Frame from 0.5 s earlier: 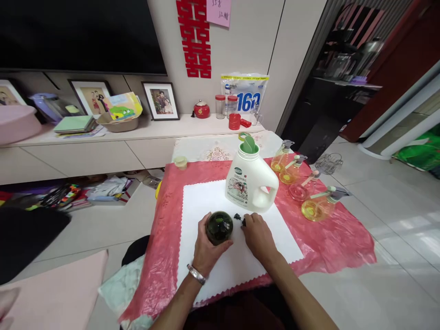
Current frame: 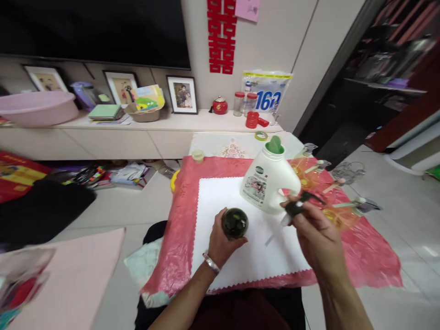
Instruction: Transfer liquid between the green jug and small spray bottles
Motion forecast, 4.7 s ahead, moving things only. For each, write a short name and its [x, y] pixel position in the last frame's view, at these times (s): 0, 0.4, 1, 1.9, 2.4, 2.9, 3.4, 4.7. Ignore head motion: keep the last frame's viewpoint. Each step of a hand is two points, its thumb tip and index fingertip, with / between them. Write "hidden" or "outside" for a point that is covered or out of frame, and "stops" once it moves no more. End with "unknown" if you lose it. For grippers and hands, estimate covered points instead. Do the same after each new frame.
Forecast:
black pump head with tube: [297, 206] [259, 198] [234, 214] [235, 216] [238, 217] [237, 217] [236, 215] [240, 217]
right hand: [294, 214]/[291, 202] [266, 206]/[269, 187] [237, 220]/[233, 210] [238, 221]/[235, 211] [239, 222]/[237, 211] [239, 223]/[236, 211] [237, 224]/[234, 210] [236, 223]/[249, 194]

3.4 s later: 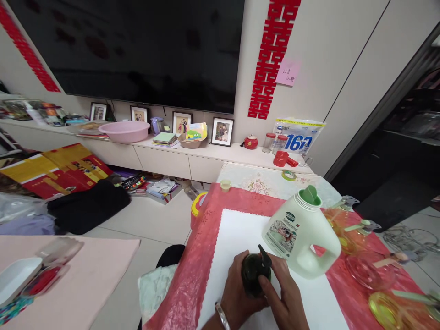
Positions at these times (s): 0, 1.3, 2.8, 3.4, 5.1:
dark green bottle: [254, 275] [255, 272] [268, 278] outside outside
black pump head with tube: [265, 263] [267, 266] [284, 272] outside outside
left hand: [268, 298]/[248, 253] [268, 298]/[247, 252] [269, 307]/[247, 249] [267, 295]/[251, 252] [264, 294]/[264, 269]
right hand: [262, 274]/[260, 255] [260, 273]/[277, 240] [279, 279]/[295, 249] outside [324, 261]/[339, 246]

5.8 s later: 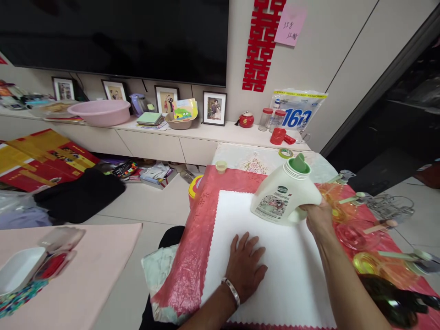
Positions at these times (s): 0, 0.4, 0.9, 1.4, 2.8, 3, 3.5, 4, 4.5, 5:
left hand: [265, 269]/[266, 251] [263, 265]/[265, 251] [257, 264]/[261, 246] [252, 267]/[249, 239] [238, 255]/[250, 234] [238, 256]/[248, 235] [238, 255]/[248, 235] [237, 256]/[249, 236] [239, 255]/[241, 233] [240, 252]/[239, 234]
right hand: [304, 189]/[301, 190] [299, 197]/[299, 197] [286, 264]/[290, 248] [267, 270]/[271, 250] [269, 265]/[276, 243] [269, 264]/[276, 243] [269, 264]/[276, 243] [269, 264]/[275, 243] [274, 255]/[279, 238] [301, 194]/[303, 195]

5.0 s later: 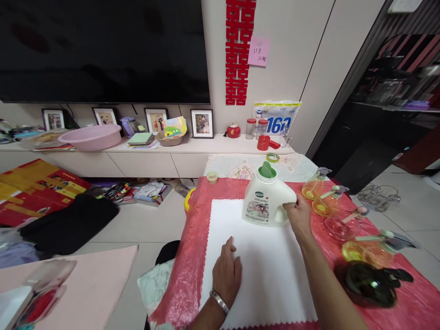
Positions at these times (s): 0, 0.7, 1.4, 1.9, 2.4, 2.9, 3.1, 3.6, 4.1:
pale green detergent jug: [267, 197] [268, 223] stops
dark green bottle: [366, 284] [366, 284] [345, 284] [329, 284] [274, 292] [269, 326] [267, 322] [260, 315] [266, 313]
black pump head with tube: [395, 277] [395, 277] [377, 274] [364, 272] [287, 273] [265, 293] [263, 293] [265, 285] [231, 256]
left hand: [234, 257]/[232, 240] [234, 258]/[232, 240] [239, 259]/[233, 243] [283, 312]/[273, 262] [294, 324]/[260, 258] [265, 309]/[276, 278] [267, 312]/[278, 292] [264, 308]/[275, 278] [243, 282]/[237, 242]
right hand: [285, 194]/[287, 194] [288, 219]/[292, 217] unknown

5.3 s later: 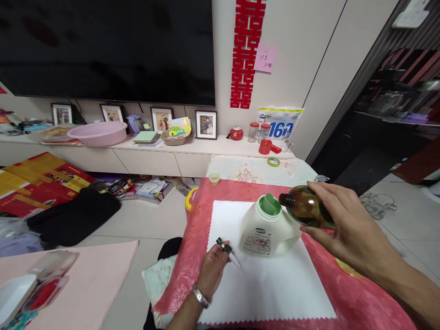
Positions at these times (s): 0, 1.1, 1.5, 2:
dark green bottle: [307, 205] [299, 200] [298, 198] [298, 194]
right hand: [305, 221]/[308, 186] [307, 210]/[297, 183] [309, 208]/[295, 181] [312, 202]/[294, 178]

